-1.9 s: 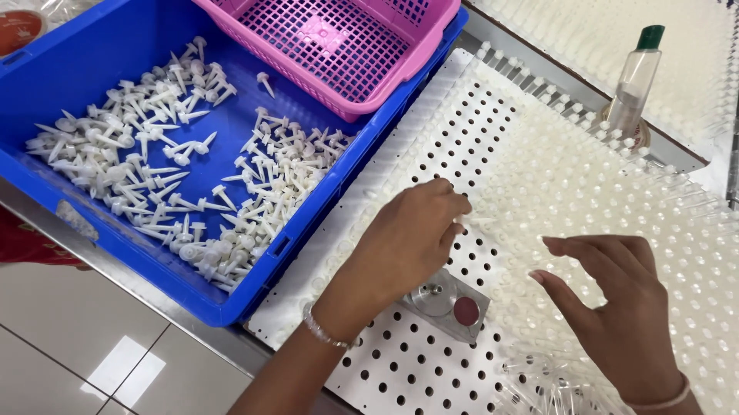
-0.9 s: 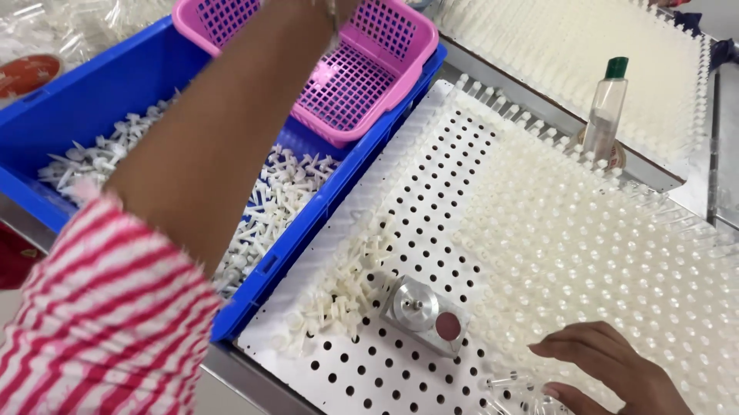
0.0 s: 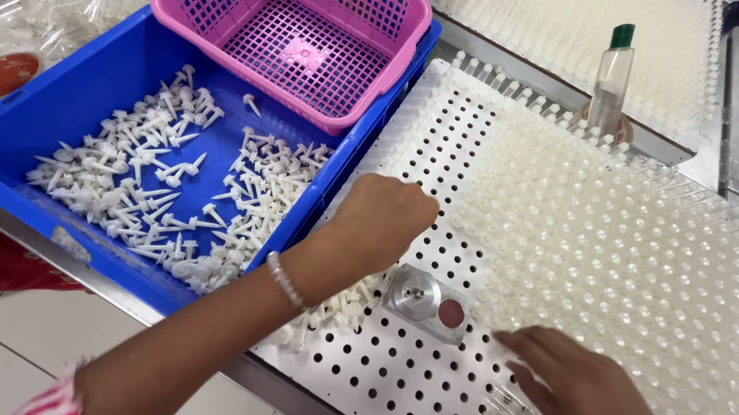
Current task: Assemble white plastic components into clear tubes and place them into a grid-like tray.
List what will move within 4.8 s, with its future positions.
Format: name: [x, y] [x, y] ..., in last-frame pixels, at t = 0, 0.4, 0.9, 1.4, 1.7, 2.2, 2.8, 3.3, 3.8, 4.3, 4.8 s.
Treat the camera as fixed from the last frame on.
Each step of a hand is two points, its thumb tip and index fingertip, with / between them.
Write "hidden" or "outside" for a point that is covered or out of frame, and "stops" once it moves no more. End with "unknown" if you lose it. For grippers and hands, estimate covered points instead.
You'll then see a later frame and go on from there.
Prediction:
white plastic pin cap: hidden [400, 348] [413, 336] [454, 334] [463, 338] [480, 248] hidden hidden hidden hidden hidden
clear plastic tube: hidden [481, 313] [464, 313] [491, 332] [494, 336] [494, 242] hidden hidden hidden hidden hidden
white plastic pin cap: hidden hidden hidden hidden hidden hidden hidden [427, 302] [441, 323] [453, 340] [472, 342]
clear plastic tube: hidden hidden hidden hidden hidden hidden hidden [494, 332] [463, 314] [487, 332] [503, 338]
left hand: [399, 229]/[407, 228] [394, 349]/[411, 323] [407, 340]/[414, 318] [443, 337]/[449, 331] [448, 339]/[457, 337] [389, 226]/[385, 214] [389, 217]/[388, 216] [423, 310]/[415, 297] [404, 353]/[425, 318] [441, 341]/[447, 335] [463, 342]/[469, 338]
right hand: [512, 374]/[499, 343] [491, 333]/[482, 300] [463, 328]/[454, 304] [500, 342]/[492, 317] [507, 349]/[505, 326] [484, 249]/[494, 234] [523, 372]/[531, 359] [497, 348]/[491, 327] [472, 331]/[457, 304] [507, 335]/[503, 324] [520, 342]/[516, 323]

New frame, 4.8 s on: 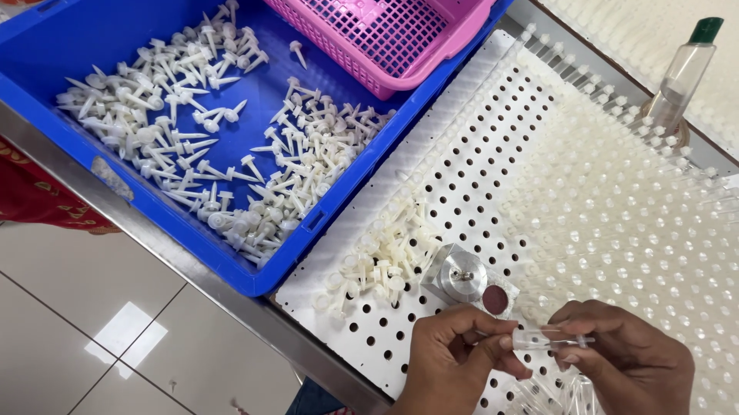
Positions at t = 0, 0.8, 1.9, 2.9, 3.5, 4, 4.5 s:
white plastic pin cap: [515, 340] [563, 250] hidden hidden hidden hidden hidden
clear plastic tube: [551, 340] [576, 247] hidden hidden hidden hidden hidden
white plastic pin cap: hidden hidden hidden [500, 327] [525, 326] hidden hidden
clear plastic tube: hidden hidden [549, 337] [541, 323] [562, 329] hidden hidden
left hand: [511, 339]/[517, 336] [434, 247]/[441, 251] [446, 239]/[457, 228] [484, 325]/[493, 317] [510, 323]/[517, 322] [441, 246]/[453, 234] [445, 253]/[462, 227]
right hand: [564, 346]/[563, 326] [561, 255]/[576, 242] [538, 353]/[540, 328] [546, 338]/[546, 312] [568, 335]/[570, 319] [522, 232]/[534, 215] [542, 364]/[539, 339]

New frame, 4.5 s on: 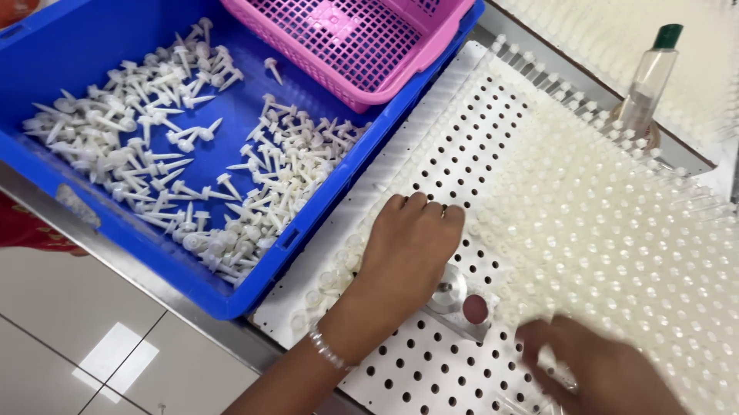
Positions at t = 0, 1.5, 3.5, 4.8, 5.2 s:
right hand: [528, 362]/[525, 337] [493, 318]/[489, 295] unknown

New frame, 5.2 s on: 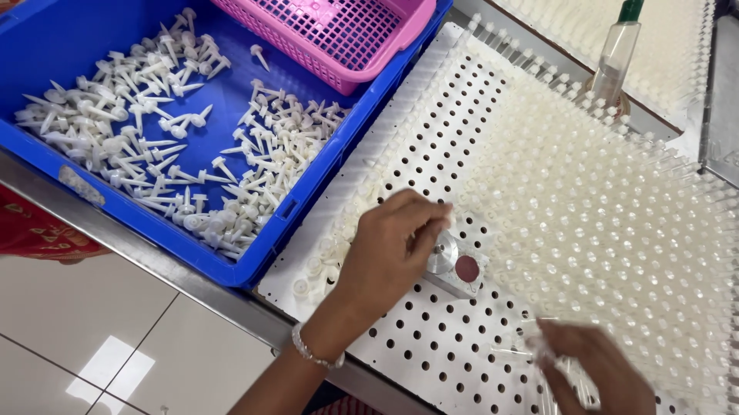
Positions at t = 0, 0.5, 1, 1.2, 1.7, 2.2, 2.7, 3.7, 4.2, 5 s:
white plastic pin cap: [447, 218] [444, 256] [457, 270] [472, 275] [491, 286] [505, 292] [484, 284] [452, 269] [479, 287] [490, 224]
clear plastic tube: [539, 346] [486, 270] [501, 271] [506, 274] [521, 283] [529, 285] [518, 288] [496, 271] [511, 280] [510, 219]
left hand: [441, 223]/[449, 207] [437, 261]/[446, 250] [444, 267]/[455, 262] [459, 271]/[470, 268] [473, 285]/[482, 278] [475, 292]/[488, 278] [470, 284]/[480, 277] [439, 272]/[447, 262] [460, 282]/[469, 278] [420, 249]/[422, 235]
right hand: [543, 361]/[540, 335] [494, 285]/[488, 255] [508, 283]/[512, 260] [524, 284]/[527, 264] [538, 288]/[543, 280] [548, 286]/[545, 273] [535, 299]/[548, 290] [498, 281]/[492, 257] [530, 284]/[522, 269] [504, 223]/[513, 216]

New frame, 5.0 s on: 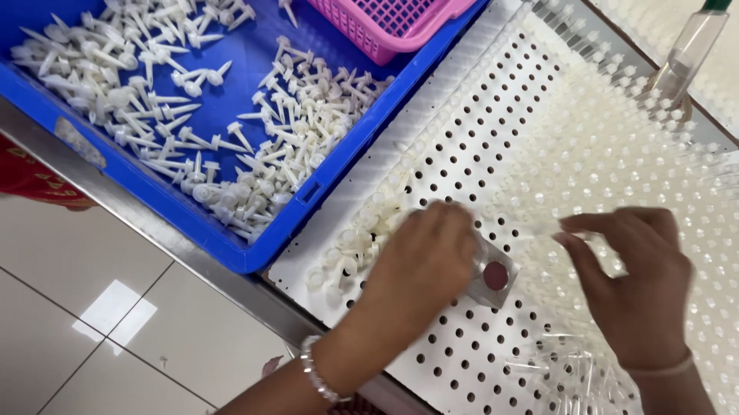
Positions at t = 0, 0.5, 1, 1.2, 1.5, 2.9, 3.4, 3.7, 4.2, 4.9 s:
white plastic pin cap: hidden hidden hidden hidden [482, 258] [544, 242] hidden hidden hidden hidden
clear plastic tube: hidden hidden hidden [534, 303] [516, 275] [559, 240] hidden hidden hidden hidden
white plastic pin cap: hidden hidden hidden hidden hidden hidden hidden hidden [463, 283] [505, 304]
clear plastic tube: hidden hidden hidden hidden hidden hidden hidden hidden [521, 275] [543, 306]
left hand: [462, 258]/[466, 242] [408, 238]/[418, 231] [421, 225]/[436, 215] [469, 220]/[462, 200] [455, 276]/[491, 228] [409, 266]/[423, 236] [399, 267]/[414, 257] [426, 266]/[433, 247] [442, 301]/[471, 262] [493, 304]/[500, 299]
right hand: [556, 236]/[566, 229] [519, 223]/[530, 198] [517, 374]/[520, 352] [531, 318]/[539, 295] [522, 289]/[516, 262] [534, 247]/[551, 232] [548, 370]/[547, 346] [535, 357]/[536, 335] [523, 290]/[520, 261] [540, 314]/[542, 289]

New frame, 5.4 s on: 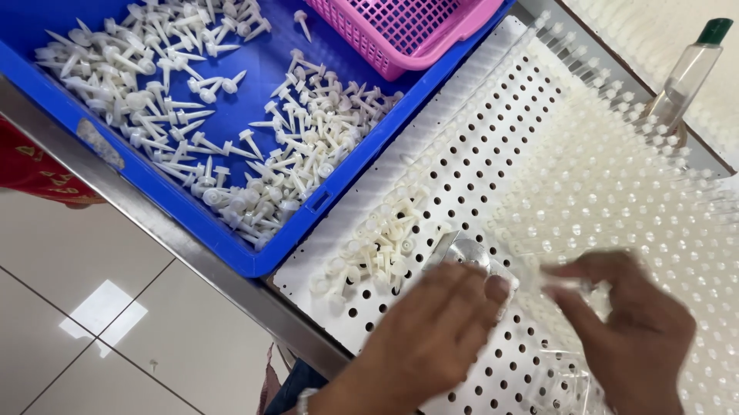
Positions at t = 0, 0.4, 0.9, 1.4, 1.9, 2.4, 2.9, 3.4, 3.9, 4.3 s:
metal jig block with red disc: [476, 263] [476, 263] [475, 281] [485, 294] stops
white plastic pin cap: hidden hidden hidden hidden [451, 312] [467, 327] [510, 331] [542, 261] hidden hidden
clear plastic tube: hidden hidden hidden hidden [552, 336] [520, 309] [545, 333] [565, 264] hidden hidden
left hand: [479, 325]/[493, 293] [408, 303]/[412, 279] [395, 299]/[393, 297] [403, 288]/[408, 276] [447, 330]/[445, 311] [460, 329]/[469, 319] [499, 331]/[506, 328] [478, 269]/[494, 240] [430, 242]/[435, 241] [470, 235]/[466, 222]
right hand: [546, 291]/[555, 270] [504, 246]/[511, 221] [475, 321]/[513, 264] [566, 394]/[557, 366] [549, 357]/[551, 330] [522, 326]/[522, 292] [556, 344]/[554, 322] [555, 277]/[566, 274] [566, 332]/[573, 315] [543, 371]/[542, 349]

